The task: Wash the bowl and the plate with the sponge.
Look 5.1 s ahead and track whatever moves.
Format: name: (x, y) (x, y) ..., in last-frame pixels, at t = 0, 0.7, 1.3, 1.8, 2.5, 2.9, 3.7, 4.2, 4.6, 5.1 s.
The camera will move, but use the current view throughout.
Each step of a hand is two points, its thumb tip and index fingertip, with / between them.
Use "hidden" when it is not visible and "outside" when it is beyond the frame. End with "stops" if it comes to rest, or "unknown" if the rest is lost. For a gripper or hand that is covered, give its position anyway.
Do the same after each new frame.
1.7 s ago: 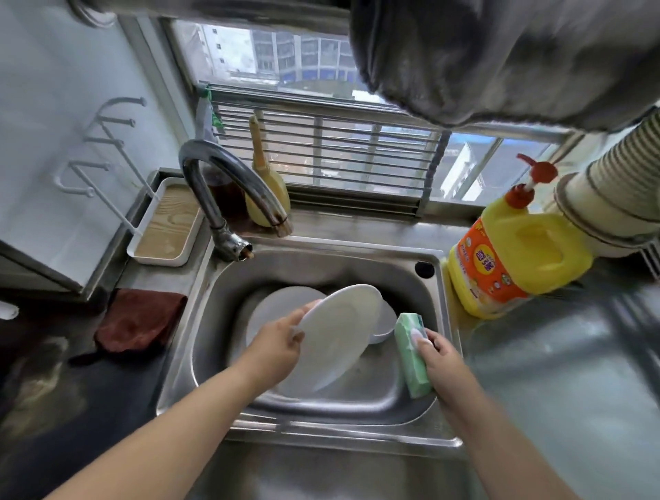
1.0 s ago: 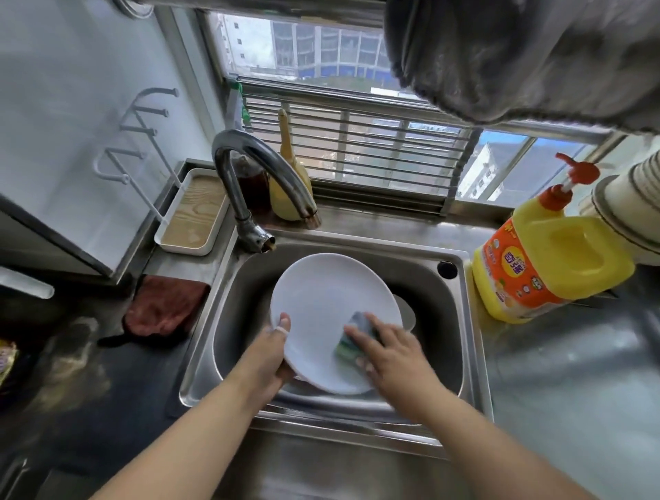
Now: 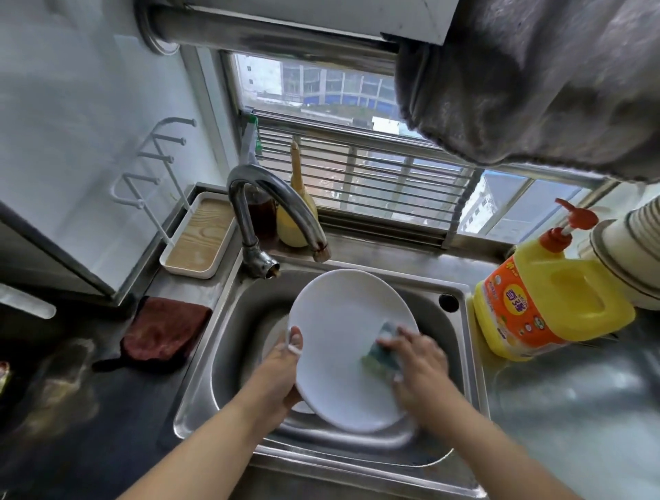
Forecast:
white plate: (354, 349) (365, 347) (350, 334) (349, 334) (365, 342) (361, 328) (369, 328) (366, 323) (361, 327) (346, 326)
green sponge: (384, 350) (376, 289) (382, 383) (395, 373) (366, 383) (377, 364) (418, 350) (402, 353) stops
left hand: (301, 325)/(318, 321) (306, 322)/(333, 321) (297, 307)/(320, 306) (292, 290)/(310, 289) (335, 374)/(342, 339) (352, 372)/(357, 341) (337, 359)/(340, 328) (348, 360)/(353, 330) (340, 360)/(342, 328) (312, 362)/(329, 331)
right hand: (391, 373)/(381, 334) (378, 307)/(377, 275) (395, 404)/(374, 361) (392, 415)/(386, 362) (375, 411)/(365, 372) (388, 387)/(380, 352) (428, 367)/(419, 336) (412, 368)/(402, 340) (410, 371)/(401, 342) (407, 370)/(393, 323)

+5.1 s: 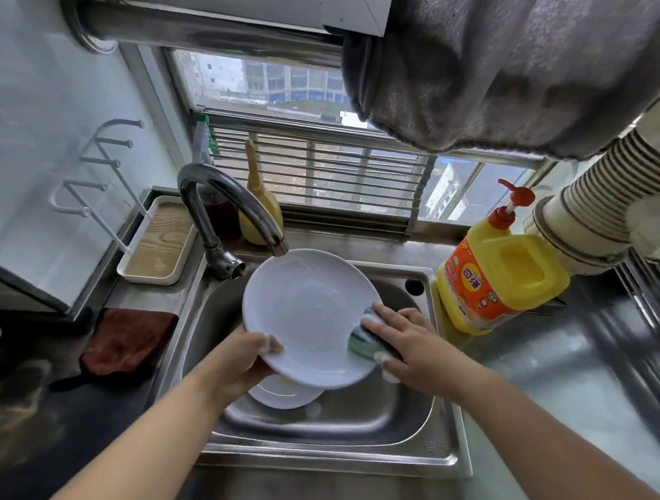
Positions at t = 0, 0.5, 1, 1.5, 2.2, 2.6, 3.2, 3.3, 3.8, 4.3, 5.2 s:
white plate: (312, 318) (319, 315) (342, 343) (313, 305) (324, 331) (323, 333) (323, 317) (322, 310) (341, 311) (330, 349) (332, 335)
green sponge: (369, 336) (307, 342) (302, 265) (373, 357) (397, 289) (406, 346) (397, 362) (398, 357) (411, 378) (303, 292) (371, 261)
left hand: (281, 355)/(296, 324) (288, 363)/(305, 324) (305, 371)/(320, 329) (294, 354)/(295, 309) (271, 348)/(306, 304) (256, 339)/(300, 304) (278, 332)/(298, 304) (287, 328)/(289, 287) (283, 304)/(300, 297) (300, 324)/(316, 323) (298, 305)/(315, 314)
right hand: (374, 354)/(359, 310) (316, 361)/(297, 322) (310, 290)/(305, 252) (367, 349)/(388, 339) (388, 295)/(392, 248) (391, 345)/(384, 318) (408, 362)/(368, 342) (409, 362)/(368, 335) (410, 386)/(380, 371) (298, 313)/(294, 269) (369, 260)/(375, 251)

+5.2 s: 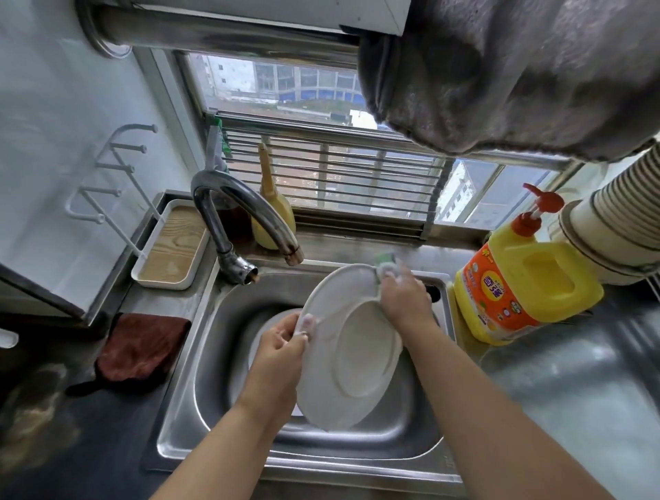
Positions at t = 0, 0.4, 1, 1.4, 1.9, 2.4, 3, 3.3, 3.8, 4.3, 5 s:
white plate: (348, 346) (351, 339) (354, 357) (347, 351) (339, 329) (365, 373) (349, 353) (347, 351) (360, 348) (357, 348) (346, 340)
green sponge: (387, 268) (410, 295) (376, 271) (363, 270) (401, 335) (353, 279) (373, 268) (381, 274) (416, 306) (380, 268) (397, 320)
left hand: (313, 315)/(330, 325) (314, 346)/(322, 338) (321, 313)/(332, 329) (319, 307)/(327, 324) (294, 307)/(308, 324) (339, 310)/(348, 318) (317, 307)/(319, 333) (305, 304)/(304, 332) (325, 325)/(331, 319) (330, 293)/(345, 312) (313, 302)/(333, 321)
right hand: (385, 267)/(390, 257) (405, 277)/(406, 265) (373, 271)/(382, 250) (358, 272)/(366, 249) (401, 312)/(395, 312) (344, 290)/(345, 254) (371, 268)/(379, 248) (379, 272)/(378, 260) (406, 299)/(409, 277) (375, 263)/(383, 245) (395, 296)/(388, 295)

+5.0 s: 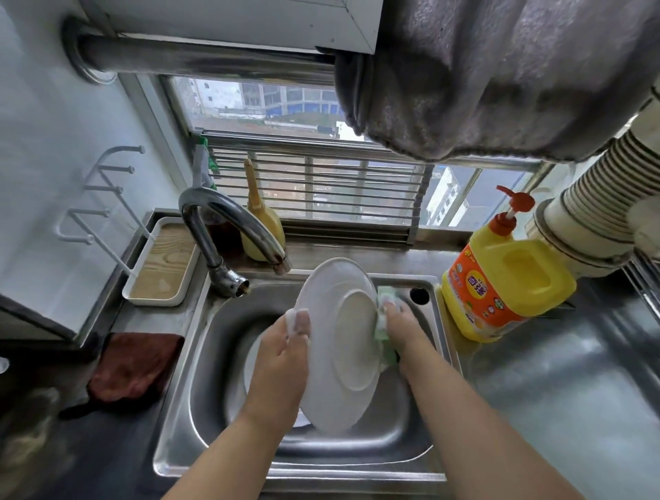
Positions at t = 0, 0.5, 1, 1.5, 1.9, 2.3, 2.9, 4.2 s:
white plate: (336, 344) (355, 361) (349, 357) (341, 339) (345, 332) (346, 366) (344, 358) (314, 354)
green sponge: (388, 324) (382, 287) (356, 276) (389, 350) (383, 257) (363, 292) (386, 337) (366, 372)
left hand: (302, 310)/(323, 327) (324, 298)/(341, 313) (330, 310)/(335, 328) (311, 325)/(321, 337) (310, 271)/(323, 275) (325, 312)/(341, 332) (297, 325)/(316, 323) (309, 344)/(299, 355)
right hand: (384, 300)/(378, 299) (371, 282)/(367, 262) (349, 278)/(353, 257) (394, 323)/(369, 328) (372, 265)/(371, 235) (349, 296)/(353, 271) (384, 326)/(401, 305) (348, 369)/(348, 366)

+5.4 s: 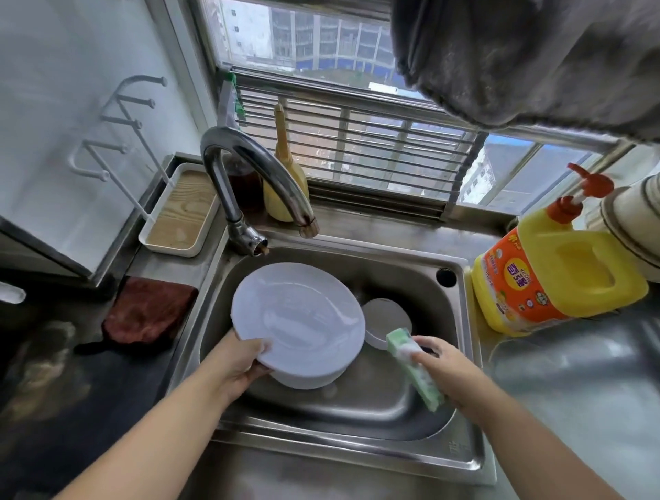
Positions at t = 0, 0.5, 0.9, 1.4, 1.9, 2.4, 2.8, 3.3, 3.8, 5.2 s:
white plate: (298, 319) (281, 299) (237, 297) (220, 303) (198, 328) (179, 379) (250, 407) (309, 388) (298, 318) (279, 302)
green sponge: (416, 368) (308, 324) (281, 342) (266, 343) (253, 343) (250, 345) (276, 335) (313, 348) (316, 339) (299, 340)
white plate with a brown stain: (306, 375) (306, 375) (306, 375) (306, 375) (330, 332) (346, 327) (424, 315) (450, 311) (421, 320) (403, 334)
left hand: (273, 343)/(278, 315) (276, 353)/(282, 326) (234, 359)/(239, 337) (214, 359)/(217, 343) (203, 362)/(209, 349) (199, 368)/(206, 353) (228, 373)/(236, 344) (260, 362)/(259, 343) (271, 333)/(266, 328) (314, 346)/(280, 336)
right hand: (401, 353)/(405, 341) (301, 339)/(317, 292) (372, 358)/(376, 353) (343, 366)/(345, 373) (339, 356)/(337, 344) (385, 354)/(386, 340) (467, 343)/(472, 322) (499, 343)/(506, 320) (467, 364)/(468, 341) (445, 372)/(447, 355)

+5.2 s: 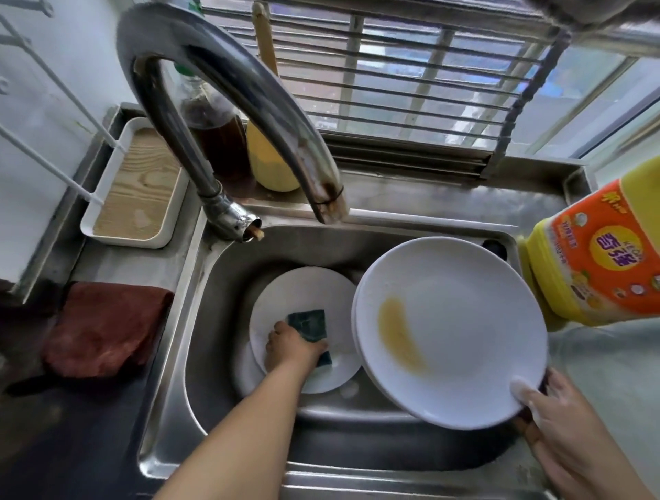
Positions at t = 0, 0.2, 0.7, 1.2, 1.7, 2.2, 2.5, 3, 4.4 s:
green sponge: (309, 334) (312, 337) (241, 347) (226, 368) (284, 366) (357, 362) (402, 371) (416, 382) (361, 365)
white plate with a brown stain: (450, 332) (448, 334) (371, 348) (326, 346) (328, 347) (326, 351) (326, 351) (325, 349) (394, 364)
left hand: (328, 341)/(286, 331) (324, 338)/(306, 336) (259, 338)/(254, 326) (232, 358)/(238, 346) (283, 363)/(274, 350) (320, 345)/(324, 351) (274, 356)/(256, 340) (262, 359)/(260, 357) (325, 380)/(329, 335)
right hand: (506, 377)/(502, 352) (505, 382)/(501, 353) (430, 385)/(427, 365) (374, 375)/(371, 356) (375, 358)/(382, 346) (356, 349)/(355, 336) (399, 359)/(393, 349) (415, 369)/(409, 356) (360, 393)/(361, 328)

